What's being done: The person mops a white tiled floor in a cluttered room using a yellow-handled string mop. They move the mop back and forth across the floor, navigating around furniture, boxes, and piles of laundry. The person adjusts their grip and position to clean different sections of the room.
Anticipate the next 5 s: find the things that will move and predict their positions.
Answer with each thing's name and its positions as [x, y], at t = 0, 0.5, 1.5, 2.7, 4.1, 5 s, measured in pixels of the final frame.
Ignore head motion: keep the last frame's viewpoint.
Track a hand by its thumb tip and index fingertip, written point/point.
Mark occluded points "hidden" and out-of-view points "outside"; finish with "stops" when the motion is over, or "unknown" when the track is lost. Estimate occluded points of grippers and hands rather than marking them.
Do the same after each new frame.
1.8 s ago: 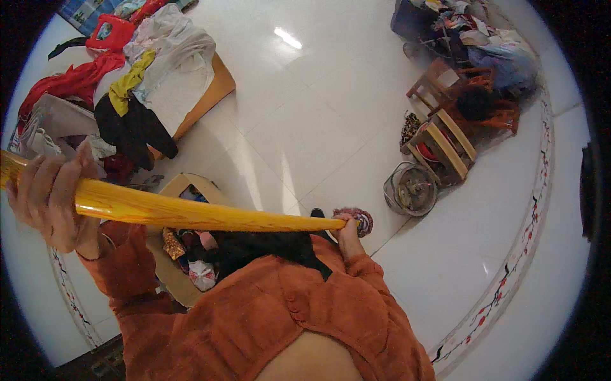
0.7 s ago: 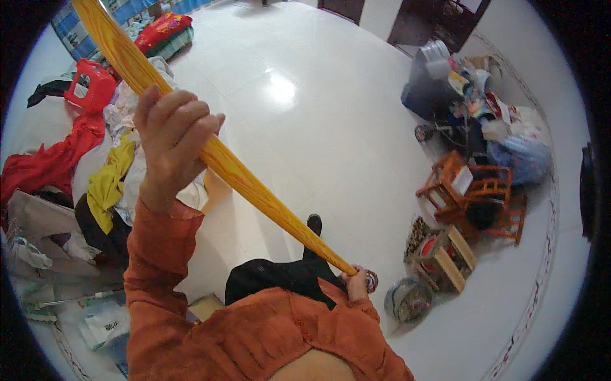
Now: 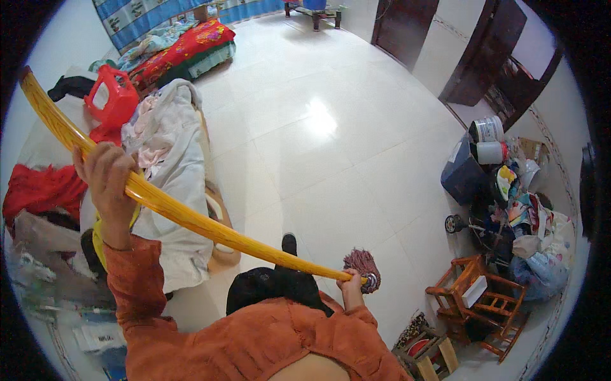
yellow-handled string mop: [263, 251] [287, 141] [300, 62] [257, 46] [256, 40] [283, 41]
left hand: [136, 158]/[132, 163] [245, 29]/[243, 25] outside unknown
right hand: [351, 269]/[349, 271] [355, 230]/[351, 229] [365, 115]/[367, 117] [275, 37]/[274, 39] [255, 62]/[253, 60] [290, 60]/[286, 61]

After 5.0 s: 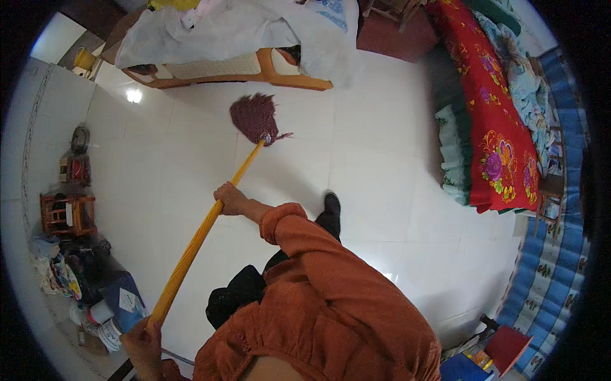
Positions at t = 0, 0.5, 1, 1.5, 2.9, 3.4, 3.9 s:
yellow-handled string mop: [216, 211] [298, 188] [365, 118] [354, 116] [432, 74] [446, 88] [448, 112]
left hand: [152, 320]/[149, 319] [215, 297]/[210, 291] [347, 177]/[333, 163] [346, 180]/[331, 161] [430, 75]/[433, 62] [433, 45]/[430, 35] [442, 17]/[442, 23]
right hand: [218, 209]/[222, 202] [294, 196]/[295, 189] [356, 122]/[354, 113] [339, 130]/[337, 122] [421, 83]/[423, 79] [431, 104]/[434, 103] [423, 131]/[427, 132]

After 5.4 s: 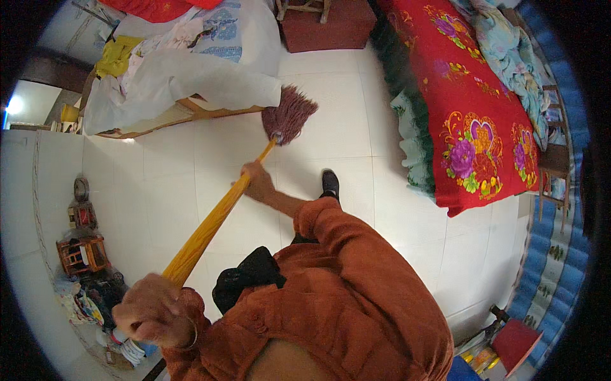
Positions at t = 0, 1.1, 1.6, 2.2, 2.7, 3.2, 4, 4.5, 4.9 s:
yellow-handled string mop: [235, 192] [339, 279] [421, 306] [383, 334] [306, 345] [374, 346] [465, 299] [434, 320] [456, 311]
left hand: [148, 323]/[156, 320] outside outside outside outside outside [454, 346]/[463, 336] outside outside
right hand: [233, 186]/[243, 179] [315, 240]/[320, 236] [397, 269]/[400, 267] [376, 294]/[380, 298] [291, 310]/[292, 307] [355, 326]/[354, 321] [451, 278]/[453, 275] [411, 297]/[415, 296] [424, 290]/[428, 286]

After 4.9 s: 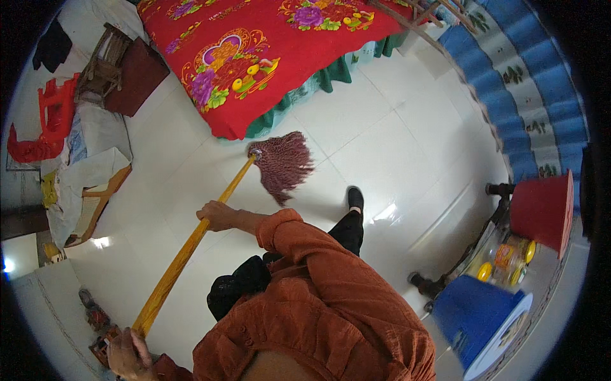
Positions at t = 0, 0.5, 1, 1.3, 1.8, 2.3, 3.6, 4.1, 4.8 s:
yellow-handled string mop: [199, 233] [321, 136] [386, 117] [375, 164] [335, 278] [386, 187] [455, 126] [448, 134] [491, 65]
left hand: [128, 333]/[125, 330] [302, 224]/[303, 226] [361, 141]/[349, 123] [330, 257]/[324, 236] outside [503, 303]/[487, 297] [513, 140]/[510, 132] [549, 242]/[542, 231] [544, 80]/[542, 78]
right hand: [207, 227]/[206, 221] [307, 141]/[306, 136] [381, 119]/[380, 116] [366, 158]/[365, 154] [309, 262]/[302, 260] [347, 201]/[345, 201] [416, 140]/[411, 120] [407, 148]/[395, 129] [458, 73]/[459, 70]

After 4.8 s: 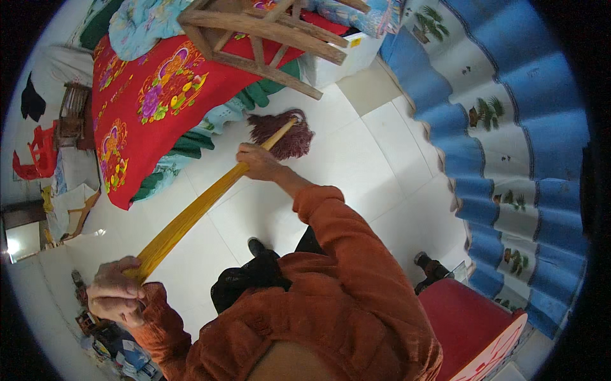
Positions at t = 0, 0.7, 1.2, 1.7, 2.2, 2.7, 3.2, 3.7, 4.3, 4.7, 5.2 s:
yellow-handled string mop: [228, 180] [325, 189] [235, 254] [265, 208] [376, 135] [427, 172] [418, 216] [290, 220] [190, 226] [208, 268] [326, 272]
left hand: [138, 311]/[131, 306] [197, 230]/[206, 237] [147, 371]/[145, 370] [191, 310]/[205, 317] [346, 188]/[350, 200] [407, 144]/[402, 150] [443, 138]/[439, 141] [142, 297]/[150, 301] [116, 338]/[122, 344] outside/[115, 380] outside/[205, 380]
right hand: [241, 169]/[242, 164] [334, 180]/[335, 169] [257, 222]/[249, 212] [278, 187]/[274, 185] [366, 130]/[365, 124] [413, 170]/[414, 170] [388, 217]/[394, 210] [312, 196]/[313, 193] [208, 199]/[214, 191] [221, 244]/[225, 237] [322, 231]/[326, 229]

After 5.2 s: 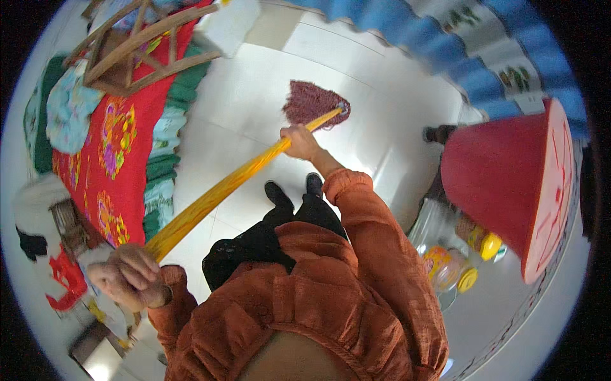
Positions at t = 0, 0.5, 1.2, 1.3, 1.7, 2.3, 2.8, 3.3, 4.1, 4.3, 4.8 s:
yellow-handled string mop: [267, 156] [324, 186] [215, 244] [201, 237] [167, 179] [137, 179] [155, 289] [168, 323] [159, 234] [171, 240] [194, 272]
left hand: [117, 301]/[123, 298] [158, 253]/[160, 240] [79, 288]/[90, 277] [77, 297]/[81, 281] [71, 290]/[71, 278] [77, 285]/[93, 289] [118, 377]/[120, 370] outside [136, 330]/[138, 330] [126, 334]/[131, 332] [101, 340]/[110, 338]
right hand: [280, 144]/[284, 140] [338, 161]/[342, 164] [263, 217]/[265, 215] [256, 206]/[257, 202] [218, 151]/[214, 146] [171, 156]/[167, 154] [188, 265]/[187, 265] [200, 299]/[199, 299] [187, 192]/[183, 193] [203, 195]/[199, 194] [226, 235]/[224, 233]

